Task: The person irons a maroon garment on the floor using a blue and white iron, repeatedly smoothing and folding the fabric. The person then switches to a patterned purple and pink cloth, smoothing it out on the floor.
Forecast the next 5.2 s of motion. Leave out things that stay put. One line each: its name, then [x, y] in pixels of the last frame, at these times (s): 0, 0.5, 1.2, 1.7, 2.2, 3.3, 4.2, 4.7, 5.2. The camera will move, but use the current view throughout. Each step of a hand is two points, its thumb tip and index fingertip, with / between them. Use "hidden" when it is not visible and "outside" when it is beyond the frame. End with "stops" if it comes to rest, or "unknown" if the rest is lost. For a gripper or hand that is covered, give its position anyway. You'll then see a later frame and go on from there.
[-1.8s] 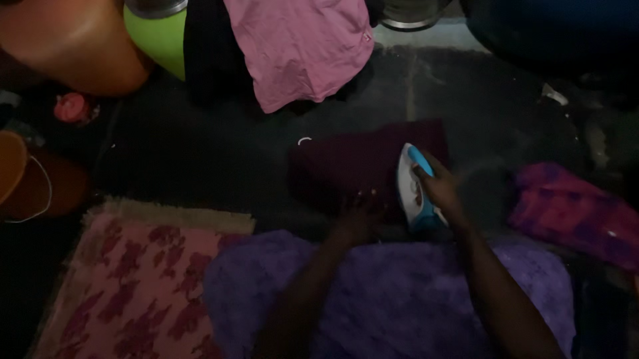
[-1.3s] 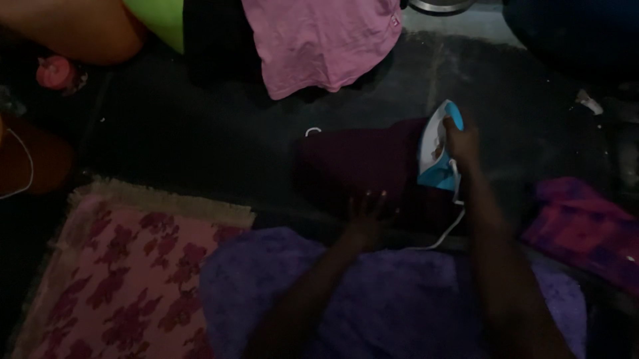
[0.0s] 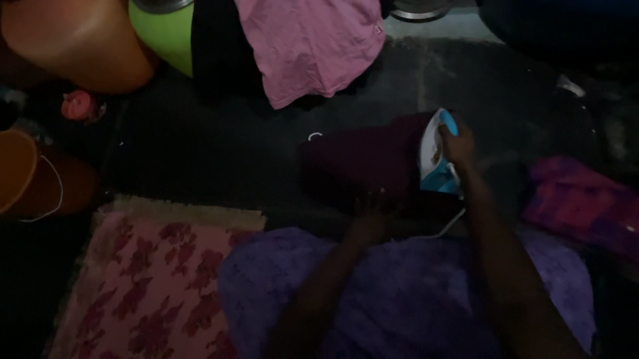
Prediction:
blue and white iron: [439, 154] [442, 161] [519, 181] [544, 182] [531, 177] [439, 170] [451, 152] [464, 174] [475, 171]
maroon garment: [377, 167] [381, 164] [390, 170] [385, 168] [392, 165] stops
left hand: [393, 239]/[403, 203] [397, 232]/[402, 201] [388, 228]/[392, 204] [470, 201]/[450, 165] [462, 168]/[438, 154] [399, 176]/[393, 156] stops
right hand: [442, 125]/[447, 121] [435, 133]/[442, 118] [549, 167]/[551, 157] [587, 171]/[579, 160] [573, 159]/[560, 153] [433, 149]/[440, 133] [453, 127]/[462, 115] [463, 151]/[465, 143] [477, 150]/[474, 156]

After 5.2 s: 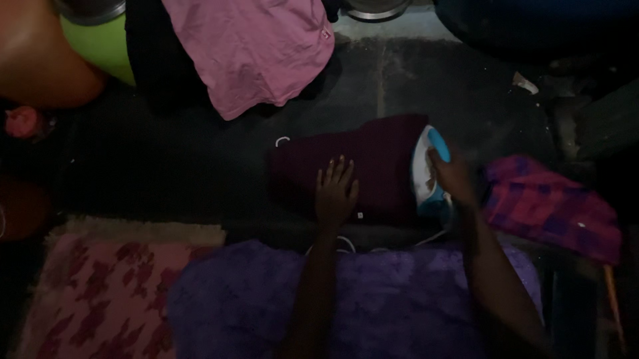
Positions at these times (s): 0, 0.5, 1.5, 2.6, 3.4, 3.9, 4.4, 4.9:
blue and white iron: [430, 173] [472, 164] [478, 156] [480, 163] [472, 162] [476, 165] [383, 179] [391, 175]
maroon garment: [349, 171] [356, 171] [355, 170] [321, 169] [316, 174] [366, 167] [355, 169] [361, 164]
left hand: [356, 181]/[350, 162] [356, 182]/[350, 162] [409, 169]/[385, 144] [319, 164]/[331, 133] [376, 188]/[356, 158] [371, 206]/[388, 198] [337, 194]/[334, 175] [329, 174]/[326, 155]
right hand: [431, 151]/[429, 157] [484, 143]/[488, 135] [498, 135]/[509, 124] [505, 141]/[515, 134] [490, 141]/[490, 134] [493, 143]/[508, 131] [381, 168]/[387, 146] [387, 163]/[397, 139]

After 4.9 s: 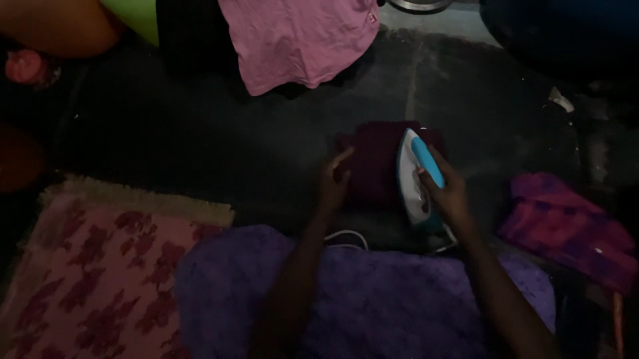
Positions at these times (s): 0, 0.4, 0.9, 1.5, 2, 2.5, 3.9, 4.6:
blue and white iron: [419, 182] [423, 175] [445, 173] [489, 179] [495, 178] stops
maroon garment: [384, 166] [382, 165] [384, 166] [393, 167] [391, 166] [399, 166] [397, 162] [405, 162]
left hand: [351, 171]/[350, 151] [336, 165]/[338, 146] [352, 166]/[350, 149] [355, 168]/[357, 153] [350, 165]/[353, 155] [352, 162]/[361, 152] [359, 197]/[335, 150] [397, 178]/[394, 154]
right hand: [418, 168]/[431, 146] [423, 162]/[436, 143] [459, 152]/[460, 143] [503, 153]/[514, 146] [440, 159]/[457, 149] [436, 164]/[449, 155] [439, 192]/[439, 161] [381, 194]/[379, 170]

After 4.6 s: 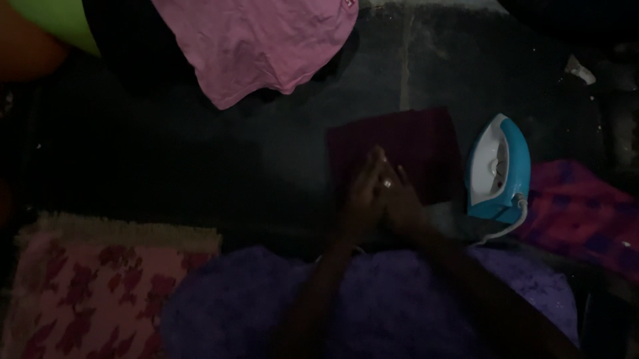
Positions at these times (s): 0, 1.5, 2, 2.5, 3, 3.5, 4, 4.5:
blue and white iron: [497, 170] [443, 152] [363, 179] [373, 180] [410, 196] [393, 184] [415, 175] [454, 166]
maroon garment: [394, 160] [384, 153] [391, 155] [390, 151] [390, 153] [393, 152] [395, 155] [391, 158]
left hand: [385, 182]/[381, 154] [320, 165]/[332, 151] [319, 159]/[328, 141] [338, 167]/[324, 143] [339, 164]/[337, 139] [345, 175]/[346, 143] [347, 181]/[351, 146] [373, 178]/[374, 151]
right hand: [373, 195]/[368, 169] [449, 144]/[467, 116] [353, 160]/[364, 134] [366, 163]/[375, 137] [406, 172]/[418, 147] [389, 179]/[396, 145] [414, 150]/[430, 125] [454, 150]/[473, 130]

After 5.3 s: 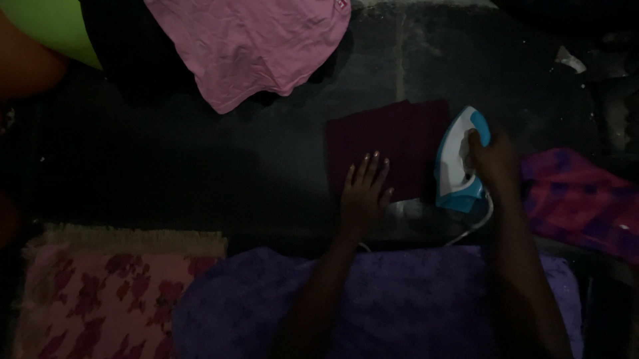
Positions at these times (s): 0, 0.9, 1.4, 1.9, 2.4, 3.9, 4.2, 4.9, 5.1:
blue and white iron: [461, 162] [487, 161] [530, 193] [570, 203] [548, 190] [517, 189] [515, 194] [503, 191] [457, 193]
maroon garment: [388, 153] [384, 160] [378, 165] [438, 159] [387, 193] [356, 149] [359, 148] [364, 167] [360, 164]
left hand: [392, 190]/[386, 161] [394, 207]/[385, 167] [396, 212]/[389, 179] [430, 106]/[446, 77] [363, 194]/[378, 180] [366, 210]/[345, 191] [351, 193]/[332, 165] [349, 211]/[335, 185] [344, 208]/[333, 191]
right hand: [471, 131]/[482, 129] [517, 138]/[525, 128] [583, 198]/[563, 187] [634, 216]/[604, 190] [609, 199]/[582, 196] [578, 179]/[544, 178] [569, 179]/[538, 195] [518, 177]/[525, 169] [460, 187]/[472, 161]

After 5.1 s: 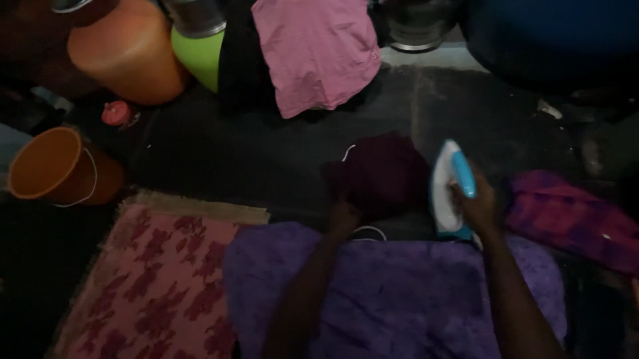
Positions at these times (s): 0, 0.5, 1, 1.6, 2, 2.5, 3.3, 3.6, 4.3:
blue and white iron: [452, 191] [379, 194] [375, 174] [393, 207] [396, 195] [386, 167] [426, 213] [419, 203] [389, 161]
maroon garment: [377, 177] [384, 178] [374, 162] [373, 166] [375, 162] [370, 158] [381, 171] [394, 192] [385, 175]
left hand: [361, 212]/[353, 199] [362, 203]/[358, 205] [358, 194]/[353, 192] [358, 198]/[352, 189] [370, 207]/[366, 185] [371, 216]/[368, 187] [389, 236]/[395, 220] [387, 215]/[391, 208] [368, 204]/[362, 184]
right hand: [454, 185]/[464, 167] [365, 179]/[370, 161] [361, 156]/[372, 142] [380, 191]/[389, 171] [382, 175]/[393, 160] [372, 146]/[386, 131] [413, 183]/[425, 175] [408, 176]/[423, 167] [380, 134]/[393, 126]

